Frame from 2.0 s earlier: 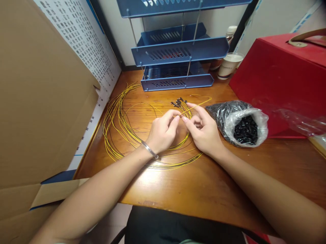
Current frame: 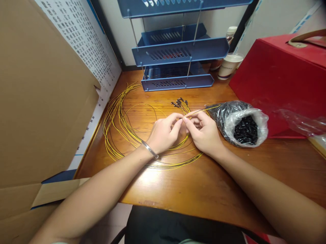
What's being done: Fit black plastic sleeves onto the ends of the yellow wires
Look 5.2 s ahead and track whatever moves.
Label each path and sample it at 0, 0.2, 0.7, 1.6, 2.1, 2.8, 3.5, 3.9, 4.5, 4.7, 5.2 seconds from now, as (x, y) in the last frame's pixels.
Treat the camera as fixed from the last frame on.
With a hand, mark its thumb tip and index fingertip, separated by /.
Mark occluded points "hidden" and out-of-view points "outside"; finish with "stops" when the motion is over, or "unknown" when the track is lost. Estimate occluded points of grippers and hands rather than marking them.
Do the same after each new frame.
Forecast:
right hand: (183, 119)/(185, 119) (187, 117)/(192, 104) (186, 117)/(185, 116) (186, 117)/(189, 119) (182, 119)/(186, 120) stops

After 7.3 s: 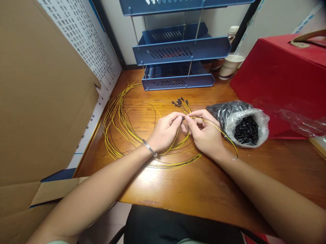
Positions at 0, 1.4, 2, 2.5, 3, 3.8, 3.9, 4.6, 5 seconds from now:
yellow wire: (194, 117) (176, 144) (177, 146) (178, 149) (178, 151) (179, 154) stops

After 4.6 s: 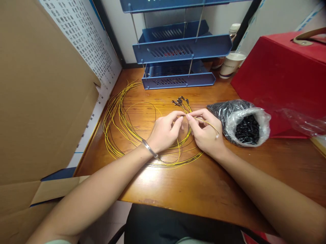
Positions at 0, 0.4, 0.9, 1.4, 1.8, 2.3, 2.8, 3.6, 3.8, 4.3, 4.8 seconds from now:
yellow wire: (180, 153) (181, 154) (180, 155) (179, 157) (179, 159) (179, 162) (180, 164) (181, 170) (181, 170) (181, 170) (179, 175)

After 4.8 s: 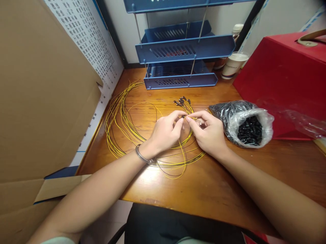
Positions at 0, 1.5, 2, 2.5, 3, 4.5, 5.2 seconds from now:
yellow wire: (181, 176) (178, 180) (178, 180) (178, 180) (179, 182) (177, 185) (178, 187)

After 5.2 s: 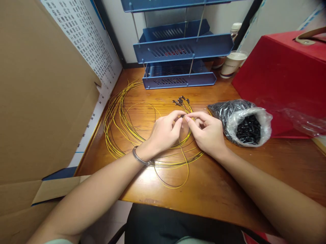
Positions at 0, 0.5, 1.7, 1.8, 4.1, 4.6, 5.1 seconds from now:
yellow wire: (177, 186) (177, 188) (177, 185) (177, 185) (217, 174) (180, 169) (171, 166)
black plastic sleeve: (182, 116) (183, 117) (182, 113) (183, 114) hidden (196, 101) (189, 94)
left hand: (182, 120)/(187, 116) (183, 121)/(187, 116) (182, 119)/(185, 109) (183, 119)/(186, 110) (138, 88)/(138, 89) (125, 103)/(122, 109) (113, 83)/(120, 83)

